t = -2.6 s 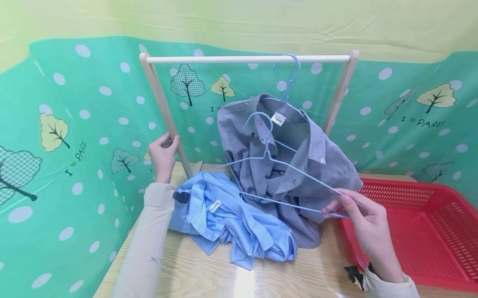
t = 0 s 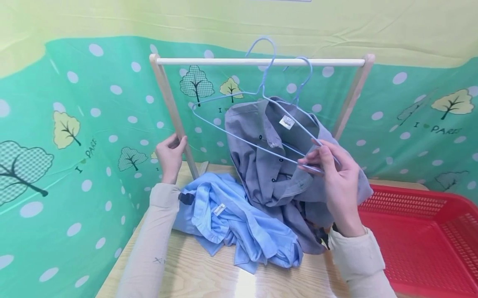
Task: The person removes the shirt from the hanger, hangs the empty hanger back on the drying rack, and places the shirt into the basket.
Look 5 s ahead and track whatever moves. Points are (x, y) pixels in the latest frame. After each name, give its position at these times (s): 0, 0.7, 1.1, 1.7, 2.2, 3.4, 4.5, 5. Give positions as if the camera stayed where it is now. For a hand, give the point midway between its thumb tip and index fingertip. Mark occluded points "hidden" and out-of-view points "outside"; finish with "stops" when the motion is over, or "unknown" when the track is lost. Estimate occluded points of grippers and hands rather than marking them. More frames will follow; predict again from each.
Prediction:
empty light blue wire hanger: (258, 120) (250, 122) (248, 121) (244, 127) (244, 129) (245, 126) stops
right hand: (315, 146) (306, 143) (303, 142) (297, 144) (293, 148) (281, 166) (238, 195) (226, 203)

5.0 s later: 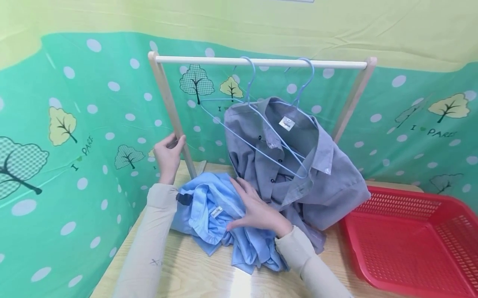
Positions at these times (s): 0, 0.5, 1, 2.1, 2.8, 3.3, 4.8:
right hand: (225, 203) (217, 210) (209, 212) (207, 207) (213, 214) (217, 214) (220, 211)

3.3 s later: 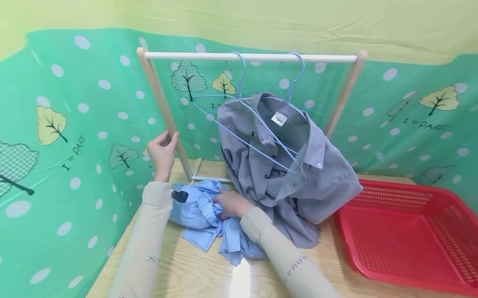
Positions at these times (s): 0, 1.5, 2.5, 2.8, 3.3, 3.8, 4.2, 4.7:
light blue shirt: (218, 219) (218, 223) (227, 221) (232, 221) (246, 219) (258, 218) (270, 217) (283, 216)
right hand: (212, 211) (214, 208) (227, 205) (235, 206) (255, 203) (269, 203) (283, 201) (301, 199)

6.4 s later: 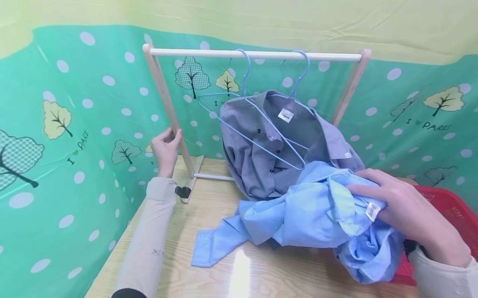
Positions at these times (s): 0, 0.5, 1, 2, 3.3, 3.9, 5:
light blue shirt: (329, 216) (350, 215) (370, 208) (393, 210) (386, 221) (374, 222) (374, 222)
right hand: (351, 197) (380, 195) (405, 186) (438, 186) (428, 210) (412, 203) (351, 199)

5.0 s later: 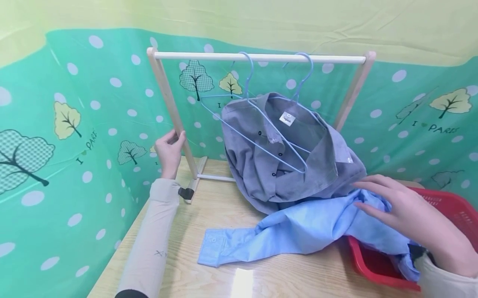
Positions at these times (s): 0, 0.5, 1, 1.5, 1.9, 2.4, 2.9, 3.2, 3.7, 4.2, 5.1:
light blue shirt: (371, 227) (371, 227) (371, 227) (371, 227) (371, 227) (371, 227) (379, 225) (380, 225) (381, 226) (383, 229) (385, 229)
right hand: (354, 201) (323, 204) (292, 216) (269, 226) (254, 239) (249, 249) (253, 254) (253, 249) (259, 243) (275, 236) (326, 222)

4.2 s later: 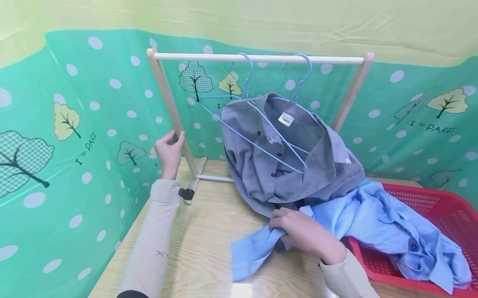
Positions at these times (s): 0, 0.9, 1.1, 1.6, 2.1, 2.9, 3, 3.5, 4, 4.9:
light blue shirt: (380, 227) (383, 228) (384, 228) (380, 230) (392, 233) (403, 232) (405, 232) (408, 233) (405, 234) (400, 232)
right hand: (275, 236) (325, 221) (334, 218) (361, 214) (385, 209) (418, 203) (422, 204) (436, 210) (432, 216) (370, 204)

